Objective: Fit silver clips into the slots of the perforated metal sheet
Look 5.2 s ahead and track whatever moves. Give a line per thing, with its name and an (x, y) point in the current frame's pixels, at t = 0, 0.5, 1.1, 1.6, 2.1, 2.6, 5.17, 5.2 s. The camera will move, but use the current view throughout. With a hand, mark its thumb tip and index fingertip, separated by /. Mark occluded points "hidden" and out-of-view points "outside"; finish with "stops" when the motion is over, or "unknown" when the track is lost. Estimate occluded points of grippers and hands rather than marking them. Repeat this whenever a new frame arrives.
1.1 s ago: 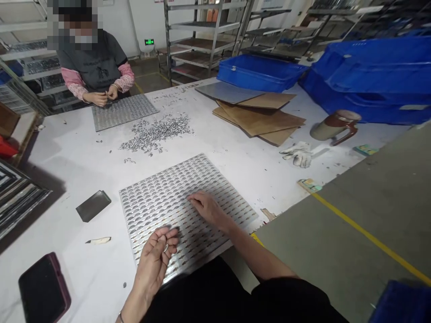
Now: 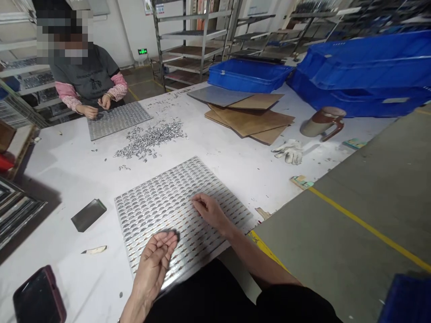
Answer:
handful of silver clips: (171, 237) (169, 244) (172, 244) (182, 235) (169, 245) (169, 246) (152, 247) (151, 247)
left hand: (170, 244)/(167, 235) (167, 247)/(165, 244) (175, 243)/(171, 241) (187, 236)/(187, 235) (171, 244)/(170, 244) (170, 245)/(171, 246) (152, 245)/(157, 251) (150, 244)/(156, 249)
right hand: (194, 202)/(192, 203) (190, 196)/(192, 203) (192, 200)/(191, 202) (188, 232)/(188, 235) (198, 195)/(196, 197) (198, 194)/(197, 197) (139, 142)/(142, 145) (139, 141)/(141, 145)

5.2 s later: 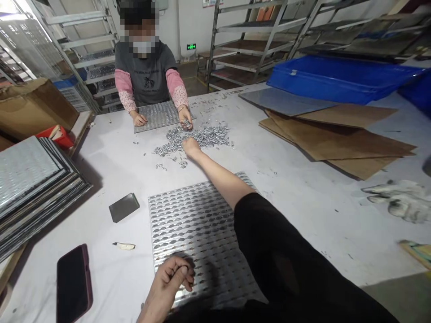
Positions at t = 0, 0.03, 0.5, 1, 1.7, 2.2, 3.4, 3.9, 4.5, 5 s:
handful of silver clips: (185, 266) (184, 267) (196, 281) (210, 297) (218, 301) (211, 291) stops
left hand: (186, 265)/(189, 272) (184, 263)/(188, 271) (195, 266)/(200, 270) (216, 276)/(215, 275) (227, 285)/(223, 287) (218, 274)/(215, 275) (214, 271)/(210, 270) stops
right hand: (183, 140)/(183, 143) (184, 139)/(184, 143) (191, 288)/(187, 290) (226, 299)/(223, 308) (257, 253)/(251, 255) (250, 215)/(249, 220) (231, 184)/(229, 187) (232, 185)/(230, 187) (228, 184)/(229, 188) (223, 185)/(226, 182)

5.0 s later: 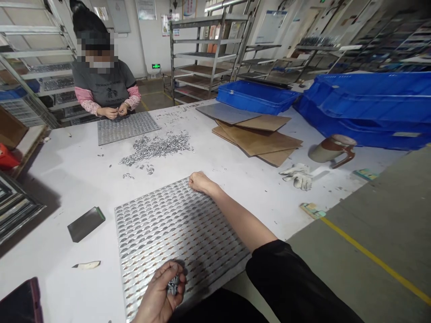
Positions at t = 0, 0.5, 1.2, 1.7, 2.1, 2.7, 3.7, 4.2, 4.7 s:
handful of silver clips: (174, 284) (174, 284) (173, 284) (185, 291) (188, 284) (190, 290) (179, 283) (187, 276) (189, 269)
left hand: (179, 266)/(177, 269) (178, 266)/(177, 270) (175, 263)/(178, 269) (184, 256)/(190, 265) (190, 258)/(190, 259) (200, 273)/(193, 290) (190, 265)/(188, 269) (192, 256)/(193, 255) (196, 252)/(195, 254)
right hand: (187, 187)/(189, 185) (187, 187)/(188, 184) (191, 183)/(190, 184) (185, 285)/(191, 287) (196, 277)/(198, 285) (203, 286)/(202, 290) (212, 204)/(213, 207) (195, 261)/(192, 262) (213, 225)/(213, 230)

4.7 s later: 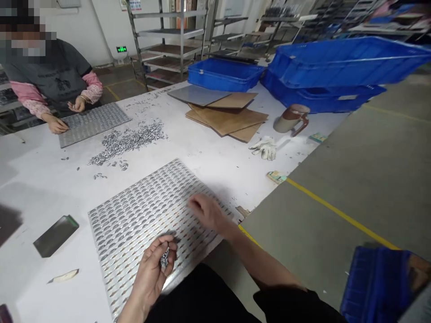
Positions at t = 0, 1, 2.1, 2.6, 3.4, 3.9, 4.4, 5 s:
handful of silver clips: (165, 257) (167, 258) (160, 264) (140, 289) outside outside outside outside
left hand: (170, 241)/(172, 242) (172, 240)/(172, 243) (164, 250)/(164, 243) (148, 272)/(145, 264) (77, 317)/(88, 321) (79, 318)/(93, 315) (85, 313)/(96, 296) (83, 304)/(94, 297)
right hand: (187, 210)/(188, 216) (177, 239)/(175, 241) (200, 182)/(199, 180) (149, 267)/(145, 269) (113, 264)/(114, 267) (112, 264)/(113, 266) (101, 289)/(101, 289) (120, 260)/(120, 261)

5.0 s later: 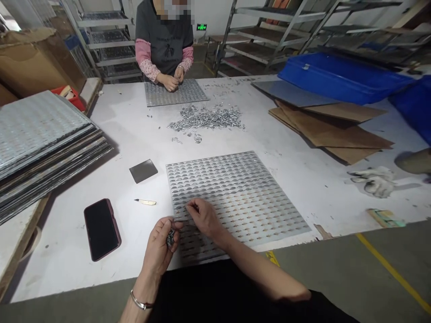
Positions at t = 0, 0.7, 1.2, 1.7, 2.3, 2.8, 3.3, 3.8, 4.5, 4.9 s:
handful of silver clips: (171, 237) (175, 239) (175, 240) (179, 239) (182, 244) (186, 233) (183, 239) (181, 242) (167, 237) (141, 248)
left hand: (171, 220)/(172, 221) (177, 224)/(179, 219) (180, 223)/(181, 220) (184, 223)/(183, 220) (186, 225)/(189, 224) (200, 227)/(196, 231) (188, 223)/(188, 224) (185, 223)/(186, 229) (177, 228)/(177, 225) (149, 236)/(151, 235)
right hand: (189, 206)/(188, 207) (188, 204)/(188, 207) (190, 218)/(187, 218) (200, 206)/(196, 206) (197, 211)/(196, 213) (203, 229)/(202, 232) (206, 202)/(205, 207) (199, 202)/(199, 203) (181, 225)/(180, 226) (154, 233)/(154, 235)

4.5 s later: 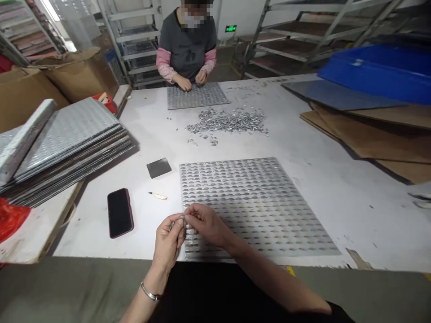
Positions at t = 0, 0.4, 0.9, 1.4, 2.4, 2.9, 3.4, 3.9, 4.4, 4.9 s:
small craft knife with cream handle: (158, 196) (158, 196) (156, 198) (174, 216) (173, 229) (171, 232) (169, 233) (167, 229) (161, 237) (161, 237)
handful of silver clips: (172, 226) (150, 231) (140, 237) (154, 235) (153, 240) (152, 241) (150, 245) (146, 248) stops
left hand: (182, 219)/(184, 218) (158, 222)/(159, 222) (144, 224)/(144, 224) (159, 225)/(163, 228) (166, 229)/(167, 238) (165, 229)/(168, 237) (164, 233)/(166, 241) (159, 236)/(161, 245) stops
right hand: (187, 218)/(185, 218) (162, 220)/(162, 222) (158, 201)/(156, 200) (176, 219)/(172, 222) (175, 229)/(180, 239) (173, 233)/(180, 241) (171, 234)/(174, 244) (171, 228)/(171, 236) (164, 237)/(166, 247) (166, 236)/(168, 246)

